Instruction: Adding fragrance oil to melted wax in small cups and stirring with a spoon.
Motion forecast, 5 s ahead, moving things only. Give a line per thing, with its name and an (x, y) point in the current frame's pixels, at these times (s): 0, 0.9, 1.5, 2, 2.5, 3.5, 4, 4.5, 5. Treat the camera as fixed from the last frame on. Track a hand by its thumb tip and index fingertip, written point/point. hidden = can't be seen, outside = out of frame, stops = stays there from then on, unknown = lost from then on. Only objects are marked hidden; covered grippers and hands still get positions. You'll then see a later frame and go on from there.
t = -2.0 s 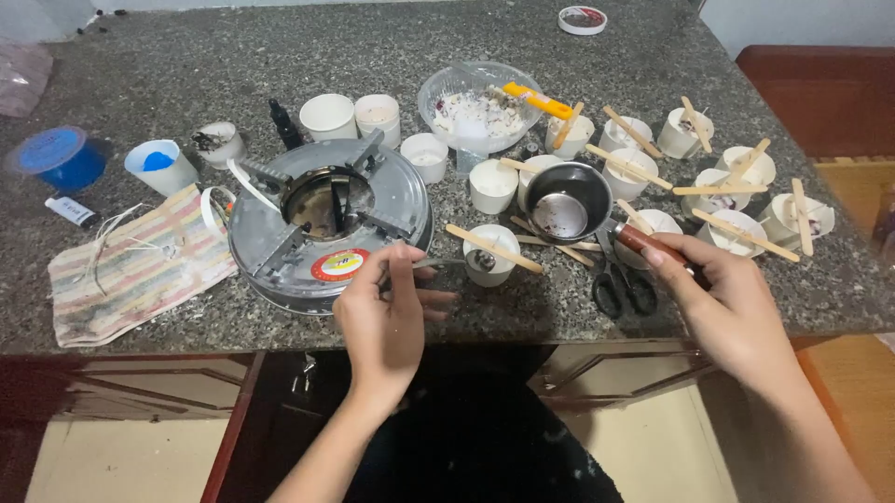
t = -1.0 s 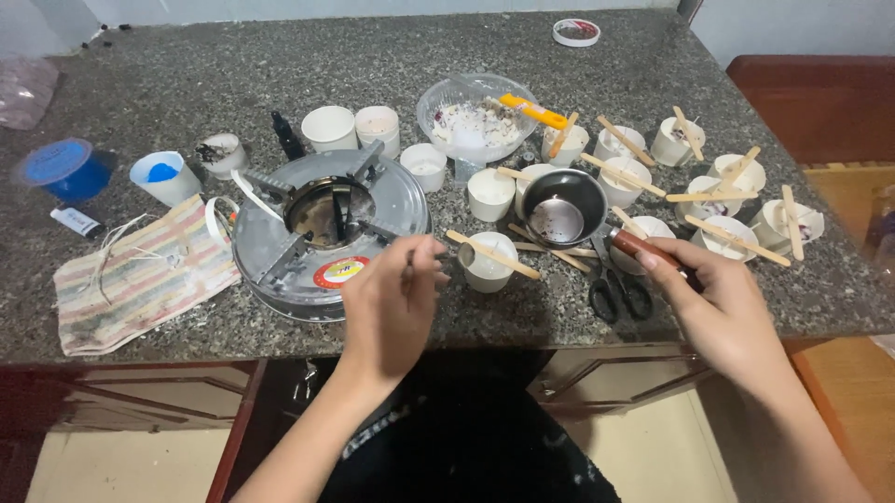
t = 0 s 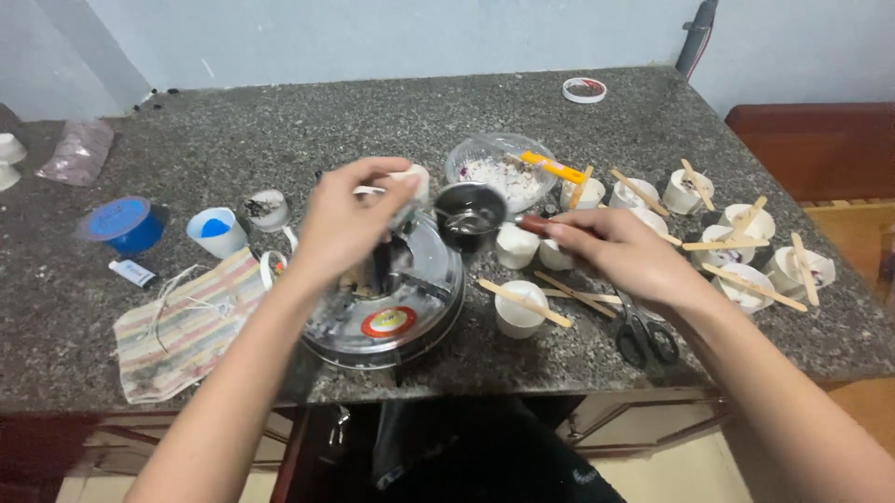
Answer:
small steel saucepan with wooden handle: (471, 214) (373, 252) (377, 250) (381, 253) (368, 258) stops
metal spoon: (436, 212) (329, 258) stops
left hand: (415, 183)/(409, 165) (323, 213)/(315, 193) (336, 208)/(327, 187) (334, 228)/(327, 205) (326, 228)/(319, 207) (520, 284)/(521, 279) (529, 286)/(531, 277) (531, 273)/(522, 278) (509, 304)/(518, 283)
right hand: (554, 228)/(536, 236) (437, 244)/(429, 243) (449, 263)/(446, 238) (447, 252)/(449, 229) (426, 289)/(431, 262) (554, 343)/(555, 294) (559, 334)/(552, 315) (566, 322)/(558, 307) (559, 314)/(546, 304)

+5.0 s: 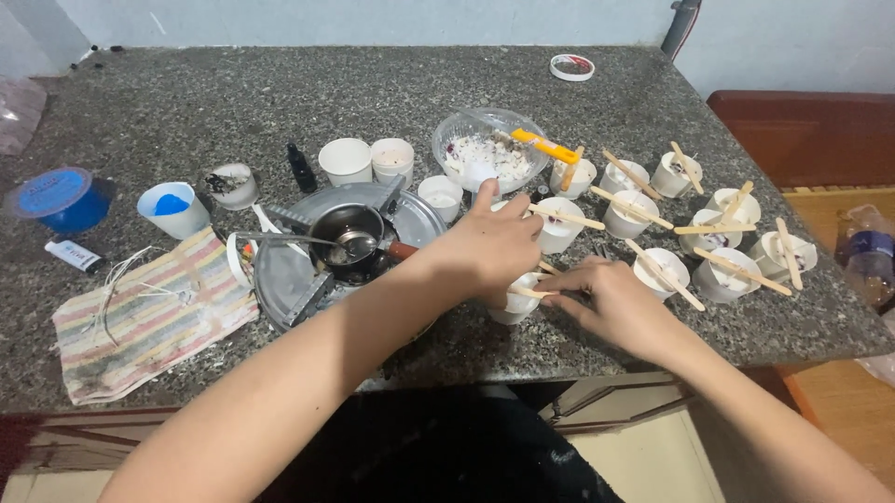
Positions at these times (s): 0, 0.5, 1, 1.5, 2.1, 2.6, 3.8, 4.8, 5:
small amber glass bottle: (303, 175) (303, 175) (303, 175) (303, 175) (303, 175) (303, 175) (303, 175) (279, 151) (364, 122)
black dropper cap with glass pipette: (295, 154) (295, 154) (295, 154) (295, 154) (295, 154) (295, 154) (295, 154) (275, 121) (346, 88)
left hand: (500, 289)/(510, 267) (496, 279)/(514, 260) (501, 268)/(514, 260) (500, 274)/(512, 263) (499, 281)/(501, 272) (515, 277)/(512, 270) (719, 378)/(743, 200) (282, 148)/(288, 146) (365, 128)/(377, 98)
right hand: (555, 300)/(540, 289) (548, 299)/(538, 283) (525, 296)/(520, 283) (520, 292)/(516, 282) (533, 294)/(528, 279) (537, 295)/(531, 287) (644, 204)/(662, 130) (581, 237)/(552, 221) (549, 227)/(530, 191)

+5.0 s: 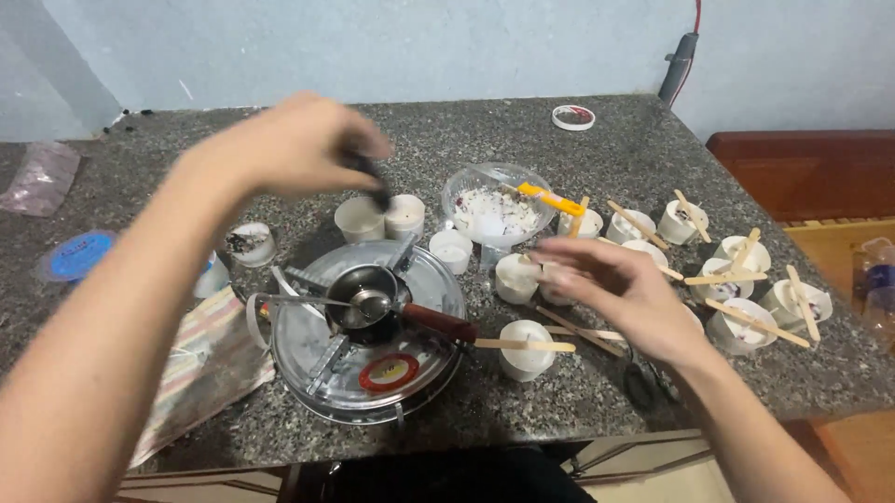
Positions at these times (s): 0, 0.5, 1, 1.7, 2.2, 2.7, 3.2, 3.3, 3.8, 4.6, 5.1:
small amber glass bottle: (376, 190) (565, 314) (570, 300) (569, 313) (564, 320) (573, 317) (590, 313) (603, 306) (617, 307) stops
black dropper cap with glass pipette: (359, 163) (462, 218) (576, 278) (567, 280) (567, 282) (562, 263) (543, 256) (535, 262) (531, 301) stops
left hand: (377, 196)/(388, 166) (593, 294)/(554, 265) (594, 274)/(556, 261) (563, 284)/(563, 271) (571, 266)/(563, 264) (558, 239)/(553, 243) (534, 235)/(535, 240) (530, 246)/(528, 250) (536, 291)/(521, 294) (532, 290)/(516, 292) (532, 289)/(513, 292)
right hand: (555, 285)/(536, 250) (552, 323)/(537, 300) (562, 330)/(549, 296) (553, 337)/(542, 303) (546, 343)/(536, 305) (556, 341)/(547, 303) (569, 336)/(563, 300) (579, 329)/(575, 294) (594, 329)/(589, 293) stops

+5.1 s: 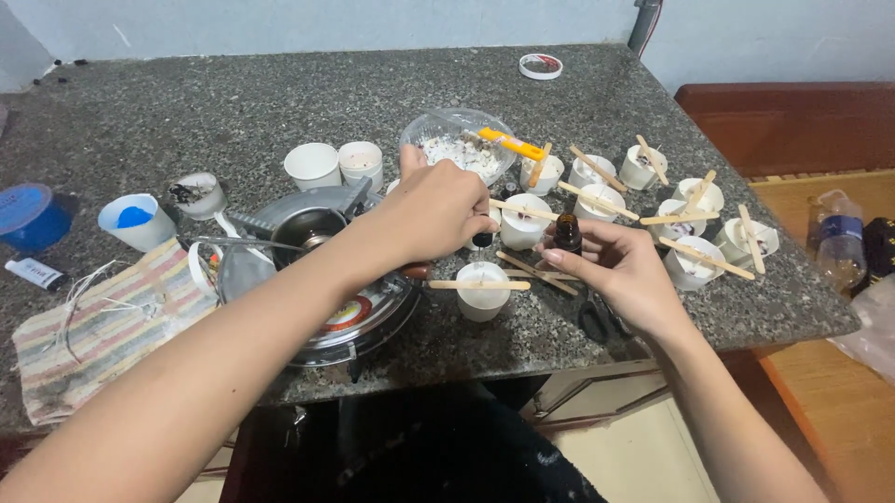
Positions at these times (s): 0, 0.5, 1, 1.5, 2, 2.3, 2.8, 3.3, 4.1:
black dropper cap with glass pipette: (482, 238) (500, 242) (492, 271) (488, 273) (488, 279) (487, 271) (487, 277) (482, 284) (473, 297)
left hand: (487, 225)/(468, 229) (502, 227)/(487, 234) (502, 261)/(483, 258) (500, 263)/(484, 256) (500, 270)/(485, 260) (495, 263)/(475, 261) (499, 265)/(482, 265) (486, 280)/(477, 291) (463, 295)/(466, 299)
right hand: (545, 258)/(544, 224) (548, 259)/(546, 227) (547, 259)/(546, 226) (548, 259)/(546, 229) (548, 258)/(548, 224) (544, 259)/(543, 227) (540, 264)/(538, 232) (545, 265)/(543, 233) (557, 269)/(555, 239)

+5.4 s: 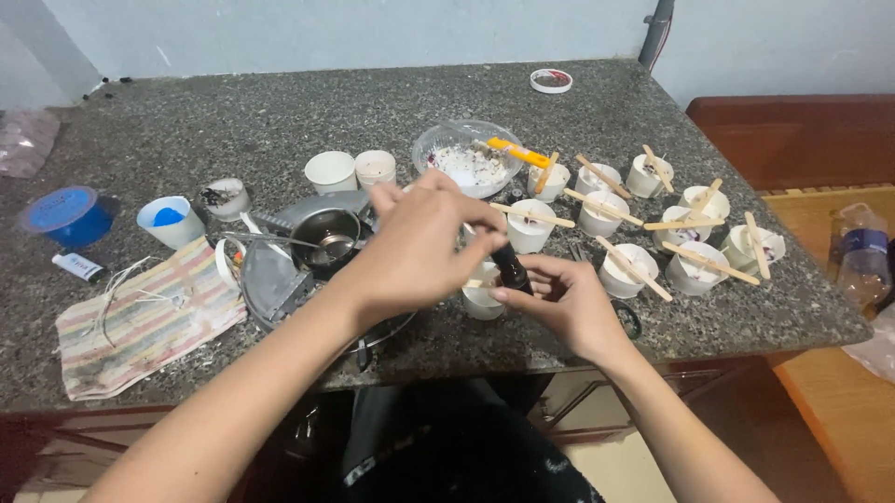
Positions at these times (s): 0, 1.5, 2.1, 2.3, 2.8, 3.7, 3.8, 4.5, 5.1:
small amber glass bottle: (515, 277) (494, 235) (269, 167) (282, 179) stops
black dropper cap with glass pipette: (502, 253) (489, 200) (360, 179) (331, 174) (276, 166) stops
striped cloth: (150, 317) (150, 317) (150, 317) (150, 317) (150, 317) (150, 317) (150, 317) (150, 317) (30, 344)
left hand: (498, 236)/(504, 232) (493, 223)/(483, 208) (277, 159)/(267, 151) (278, 174)/(278, 170) (194, 163)/(182, 179) (164, 268)/(174, 259) (134, 281)/(145, 270) (108, 300)/(109, 260) (99, 294)/(115, 270)
right hand: (500, 299)/(498, 268) (488, 252)/(482, 237) (517, 197)/(504, 167) (520, 200)/(510, 167) (456, 203)/(446, 172) (140, 246)/(133, 228) (118, 278)/(122, 262) (162, 286)/(156, 272) (179, 301)/(175, 291)

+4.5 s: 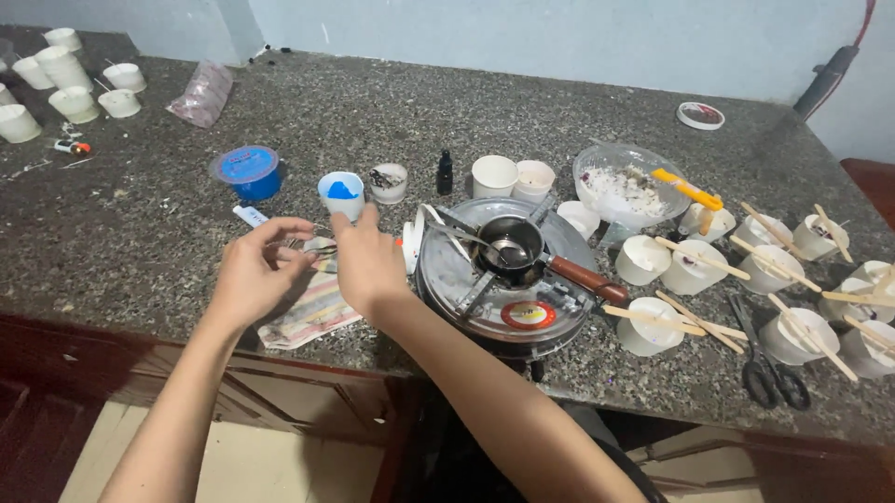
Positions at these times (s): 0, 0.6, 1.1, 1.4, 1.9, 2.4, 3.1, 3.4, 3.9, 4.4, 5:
striped cloth: (310, 300) (309, 300) (312, 301) (314, 308) (317, 298) (312, 304) (409, 282) stops
left hand: (307, 262)/(314, 225) (299, 254)/(315, 235) (311, 249)/(322, 240) (326, 264)/(326, 253) (331, 268)/(323, 270) (338, 250)/(336, 239) (359, 202)/(364, 191) (542, 166)/(551, 145) (667, 240)/(669, 218) (620, 227)/(636, 223) (605, 219)/(614, 216)
right hand: (353, 258)/(345, 243) (356, 273)/(351, 263) (354, 267)/(355, 263) (350, 263)/(351, 253) (356, 272)/(354, 275) (343, 278)/(339, 264) (766, 333)/(756, 319) (717, 340)/(705, 301) (663, 355)/(650, 277) (653, 365)/(649, 276) (651, 375)/(649, 271)

